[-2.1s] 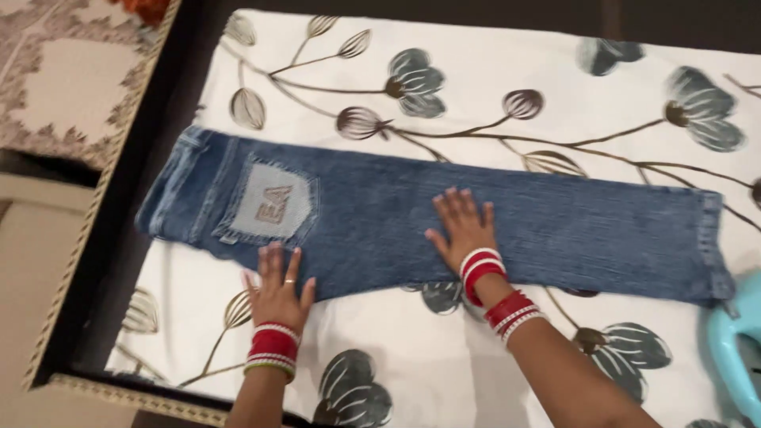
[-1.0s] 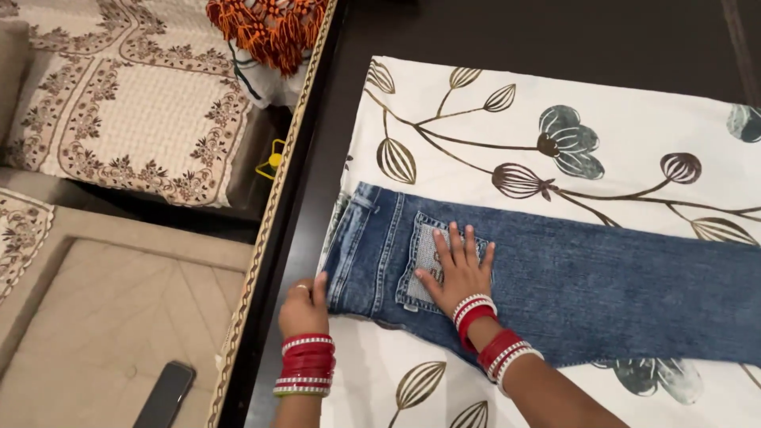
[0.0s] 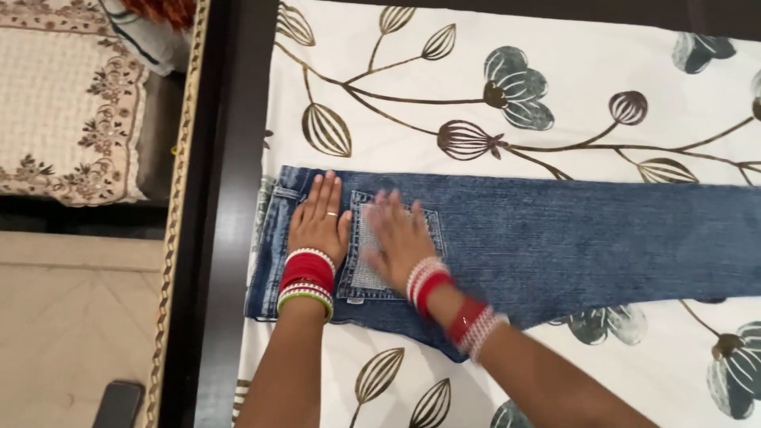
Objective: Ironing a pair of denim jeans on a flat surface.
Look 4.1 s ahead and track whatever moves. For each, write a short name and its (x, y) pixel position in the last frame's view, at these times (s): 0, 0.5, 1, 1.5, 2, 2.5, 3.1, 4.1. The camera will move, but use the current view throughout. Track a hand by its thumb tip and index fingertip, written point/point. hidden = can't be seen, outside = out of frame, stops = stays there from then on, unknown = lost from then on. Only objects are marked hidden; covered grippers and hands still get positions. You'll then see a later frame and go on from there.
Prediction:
turquoise clothes iron: outside outside outside outside outside (381, 325) (336, 290) (444, 354)
left hand: (347, 213)/(336, 179) (366, 211)/(355, 185) (517, 285)/(478, 224) (515, 290)/(471, 226) (470, 272)/(457, 233) (282, 253)/(273, 245) (286, 250)/(285, 253) (354, 215)/(351, 209)
right hand: (363, 256)/(371, 208) (475, 265)/(499, 224) (651, 291)/(672, 267) outside (725, 324)/(714, 312) (366, 223)/(372, 236) (338, 196)/(349, 214) (424, 294)/(437, 273)

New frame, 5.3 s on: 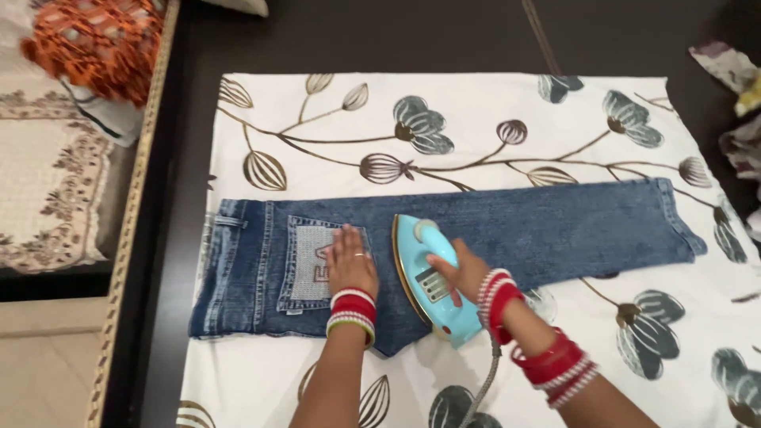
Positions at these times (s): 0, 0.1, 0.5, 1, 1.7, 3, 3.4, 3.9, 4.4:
turquoise clothes iron: (434, 279) (440, 280) (418, 230) (460, 258) (473, 217) (538, 230) (533, 208) (578, 234) (604, 234)
left hand: (367, 254)/(353, 228) (370, 251)/(352, 226) (382, 253)/(350, 225) (406, 246)/(392, 220) (428, 245)/(401, 220) (479, 218)/(461, 196) (487, 223)/(463, 197) (484, 231)/(459, 206) (482, 227)/(457, 204)
right hand: (428, 259)/(443, 258) (442, 271)/(456, 239) (418, 215)/(419, 184) (461, 250)/(462, 216) (471, 193)/(475, 161) (546, 218)/(556, 188) (541, 190)/(553, 160) (583, 223)/(587, 191) (605, 222)/(607, 190)

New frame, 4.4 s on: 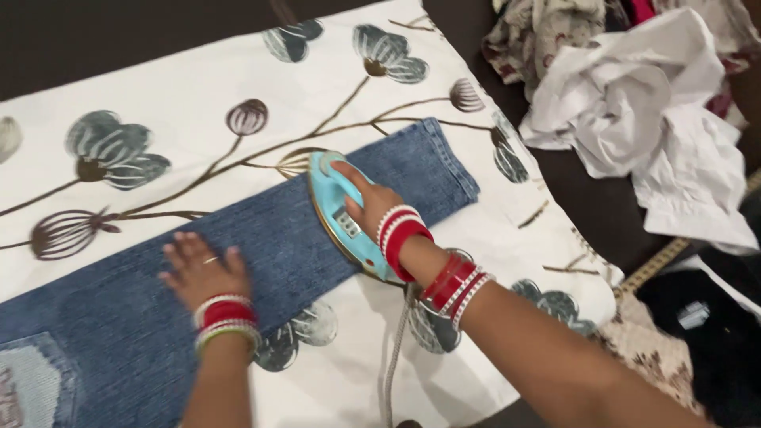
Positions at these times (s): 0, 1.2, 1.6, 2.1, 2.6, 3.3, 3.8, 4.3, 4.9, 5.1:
turquoise clothes iron: (351, 218) (393, 199) (391, 188) (419, 179) (424, 171) (443, 178) (445, 176) (447, 184) (263, 284) (173, 326)
left hand: (232, 249)/(188, 233) (318, 207)/(285, 186) (335, 194)/(317, 171) (353, 194)/(315, 172) (354, 195)/(315, 171) (352, 198)/(313, 174) (352, 202)/(313, 177) (261, 234)/(216, 221) (124, 384)/(68, 380) (82, 424)/(37, 416)
right hand: (348, 203)/(336, 164) (393, 183)/(388, 146) (392, 170)/(395, 132) (417, 166)/(417, 133) (421, 152)/(427, 117) (442, 161)/(451, 126) (446, 155)/(458, 122) (441, 172)/(454, 129) (263, 286)/(222, 255) (156, 336)/(110, 306)

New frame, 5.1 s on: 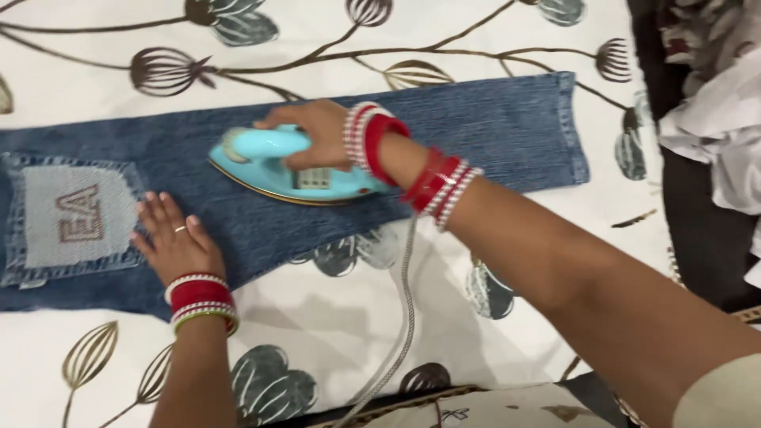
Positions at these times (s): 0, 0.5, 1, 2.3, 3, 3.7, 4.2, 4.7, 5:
turquoise clothes iron: (300, 166) (265, 190) (208, 218) (61, 275) (190, 280) (149, 169) (264, 206) (263, 143) (326, 162)
left hand: (193, 218)/(162, 195) (164, 233)/(116, 213) (102, 271)/(24, 282) outside outside (133, 184)/(93, 161) (199, 175)/(175, 143) (231, 169)/(202, 141) (242, 167)/(208, 138)
right hand: (286, 167)/(255, 122) (249, 195)/(229, 146) (200, 226)/(170, 182) (31, 291)/(15, 239) (192, 294)/(170, 251) (132, 148)/(113, 92) (259, 209)/(259, 139) (257, 125)/(258, 65) (327, 152)/(319, 90)

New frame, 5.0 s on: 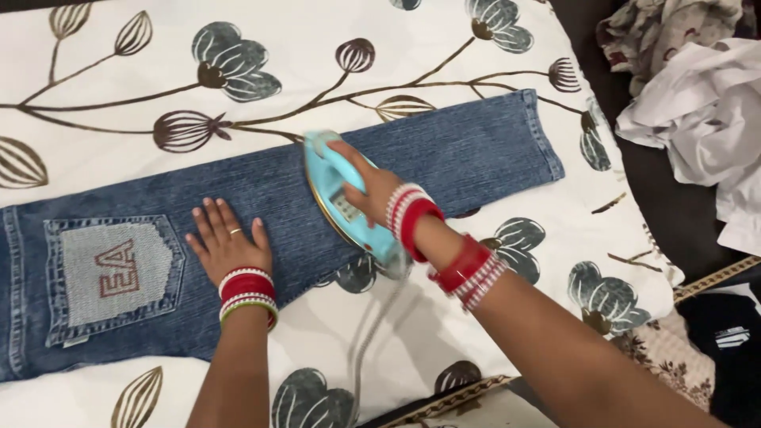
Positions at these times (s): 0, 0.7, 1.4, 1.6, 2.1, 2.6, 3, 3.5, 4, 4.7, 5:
blue denim jeans: (279, 228) (279, 228) (279, 228) (279, 228) (279, 228) (279, 228) (279, 228) (279, 228) (279, 228) (279, 228) (265, 258)
turquoise clothes iron: (347, 200) (416, 149) (500, 145) (512, 113) (573, 134) (591, 118) (597, 113) (676, 167) (679, 186) (600, 223) (600, 223)
left hand: (257, 221)/(218, 201) (323, 191)/(287, 170) (390, 158)/(372, 132) (397, 159)/(374, 134) (404, 159)/(370, 136) (403, 161)/(370, 137) (403, 161)/(370, 138) (408, 162)/(374, 138) (399, 169)/(367, 145) (227, 204)/(218, 168) (129, 233)/(129, 203)
right hand: (346, 191)/(330, 139) (386, 145)/(384, 93) (446, 164)/(453, 115) (448, 123)/(460, 71) (510, 151)/(518, 106) (531, 128)/(538, 85) (540, 116)/(558, 74) (630, 158)/(637, 120) (603, 209)/(583, 165) (371, 183)/(341, 152) (310, 185)/(294, 163)

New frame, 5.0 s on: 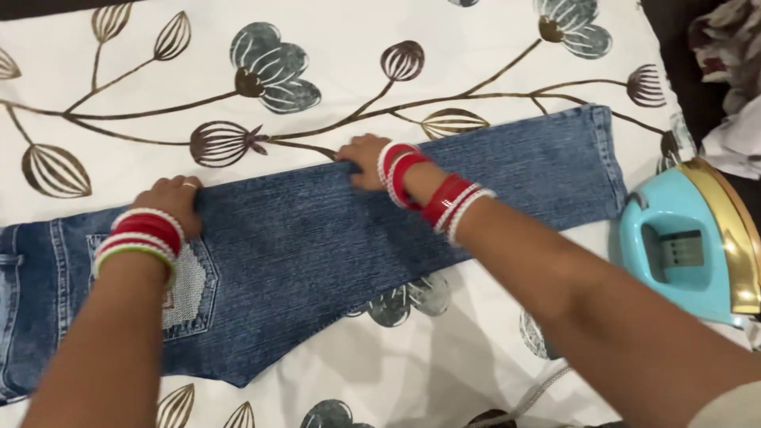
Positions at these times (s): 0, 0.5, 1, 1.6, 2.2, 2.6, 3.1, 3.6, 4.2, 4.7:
blue denim jeans: (312, 247) (318, 244) (286, 96) (320, 187) (298, 162) stops
turquoise clothes iron: (690, 244) (690, 244) (690, 244) (690, 244) (690, 244) (634, 201) (643, 207) outside outside outside
left hand: (193, 213)/(195, 185) (19, 291)/(36, 249) outside (114, 311)/(111, 302) (222, 178)/(178, 156) (242, 219)/(191, 197) (227, 252)/(201, 223) (114, 241)/(59, 211) (67, 260)/(49, 230) (60, 234)/(51, 213)
right hand: (360, 179)/(346, 156) (527, 163)/(516, 142) (656, 13)/(643, 6) (471, 123)/(463, 111) (378, 149)/(380, 113) (569, 203)/(596, 186) (621, 169)/(640, 170) (239, 253)/(248, 236) (26, 187)/(71, 162) (132, 227)/(161, 198)

